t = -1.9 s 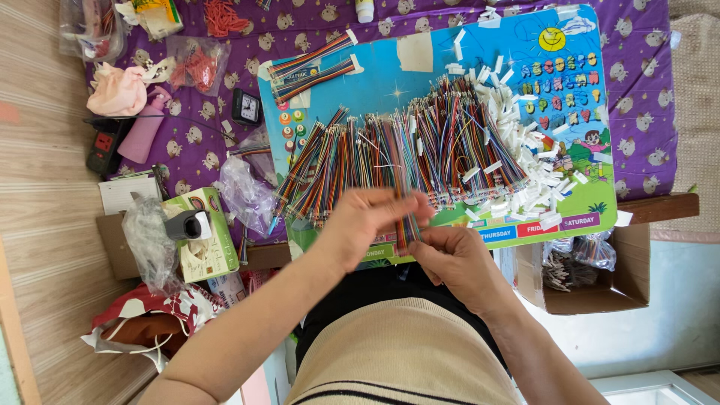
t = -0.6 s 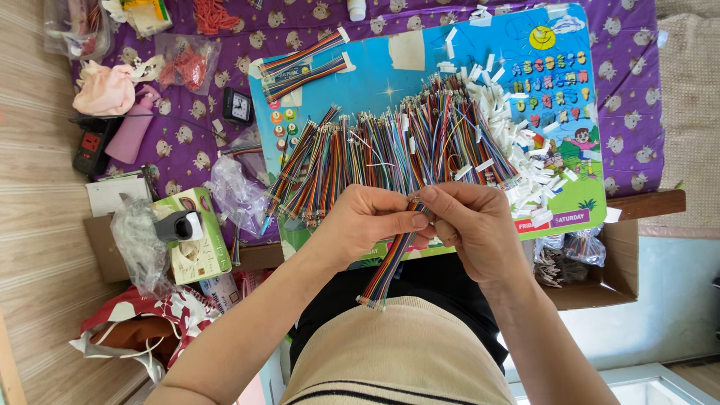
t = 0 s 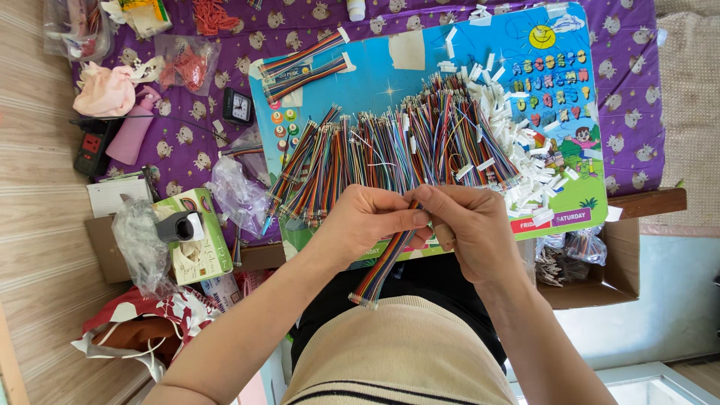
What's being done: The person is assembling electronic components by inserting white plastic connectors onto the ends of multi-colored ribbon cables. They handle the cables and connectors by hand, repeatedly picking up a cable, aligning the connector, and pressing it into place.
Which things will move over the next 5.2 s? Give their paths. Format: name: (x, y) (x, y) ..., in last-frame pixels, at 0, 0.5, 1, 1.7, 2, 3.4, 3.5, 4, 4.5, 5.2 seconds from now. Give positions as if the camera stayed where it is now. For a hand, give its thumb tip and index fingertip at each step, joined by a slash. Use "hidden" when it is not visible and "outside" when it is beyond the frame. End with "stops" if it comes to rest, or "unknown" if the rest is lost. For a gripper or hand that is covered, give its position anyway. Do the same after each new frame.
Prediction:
multi-colored ribbon cable: (388, 254) (370, 234) (382, 254) (359, 259) (358, 255) (353, 251) (354, 250) (360, 248) (363, 245) (370, 223)
white plastic connector: hidden (445, 198) (429, 224) (430, 246) (429, 246) (418, 244) (419, 241) (422, 235) (415, 239) (420, 215)
left hand: (417, 218)/(424, 221) (400, 208)/(409, 213) (415, 237)/(424, 240) (411, 254)/(408, 263) (408, 254)/(405, 263) (399, 254)/(392, 261) (402, 252)/(394, 260) (407, 248)/(398, 256) (399, 246)/(390, 260) (402, 226)/(389, 230)
right hand: (429, 191)/(415, 198) (447, 198)/(429, 182) (436, 218)/(417, 213) (441, 243)/(431, 235) (439, 244)/(429, 235) (423, 246)/(419, 235) (424, 242)/(421, 234) (423, 237)/(423, 233) (414, 246)/(415, 243) (425, 220)/(425, 214)

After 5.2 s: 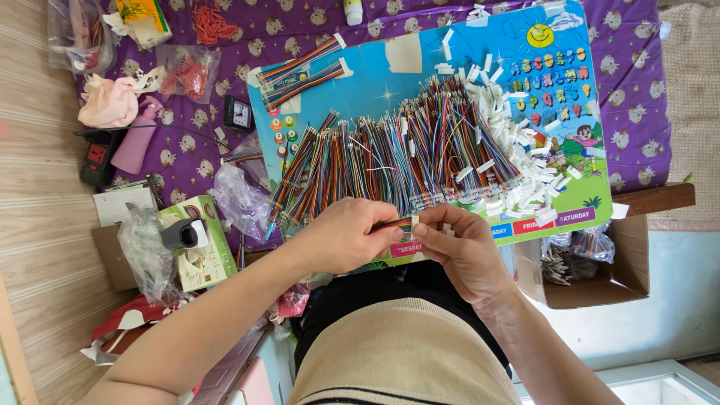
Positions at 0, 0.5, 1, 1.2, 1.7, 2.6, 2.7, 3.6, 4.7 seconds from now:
multi-colored ribbon cable: (366, 234) (363, 230) (331, 181) (294, 80) (302, 87) stops
multi-colored ribbon cable: hidden hidden hidden hidden (361, 197) (369, 193) (370, 190) (370, 256) (363, 262)
white plastic connector: (415, 226) (410, 226) (381, 170) (333, 71) (340, 68) stops
left hand: (399, 236)/(386, 239) (396, 236)/(382, 237) (375, 176)/(367, 178) (332, 67)/(329, 64) (373, 212)/(392, 219) (375, 187)/(393, 190) (376, 187)/(393, 195) (401, 226)/(401, 232) (395, 227)/(401, 234)
right hand: (422, 228)/(422, 222) (417, 226)/(415, 221) (424, 208)/(419, 210) (407, 219)/(412, 225) (404, 233)/(406, 251) (398, 247)/(393, 260) (402, 243)/(397, 255) (414, 195)/(408, 218) (408, 199)/(391, 206)

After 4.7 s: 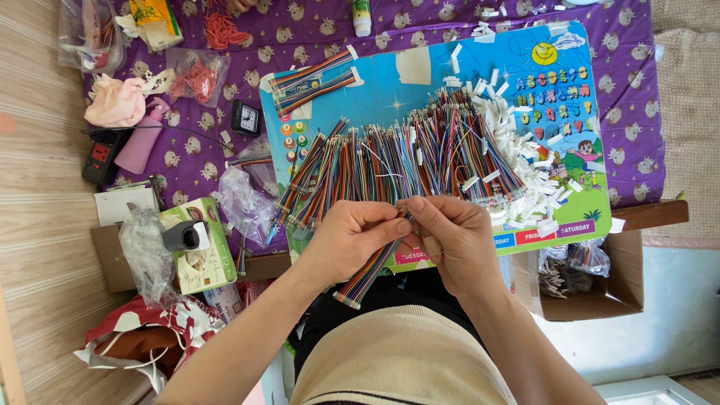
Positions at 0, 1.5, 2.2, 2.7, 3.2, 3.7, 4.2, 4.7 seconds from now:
multi-colored ribbon cable: (374, 261) (373, 257) (357, 263) (351, 254) (353, 240) (362, 242) stops
left hand: (406, 227)/(411, 234) (404, 248)/(412, 253) (402, 256)/(400, 265) (399, 254)/(392, 264) (399, 240)/(394, 251) (412, 244)/(403, 252) (413, 240)/(402, 249) (401, 248)/(391, 259)
right hand: (420, 200)/(402, 207) (422, 225)/(419, 226) (432, 240)/(422, 234) (428, 245)/(416, 234) (425, 231)/(416, 225) (439, 239)/(433, 231) (430, 232)/(426, 228) (421, 246)/(420, 244)

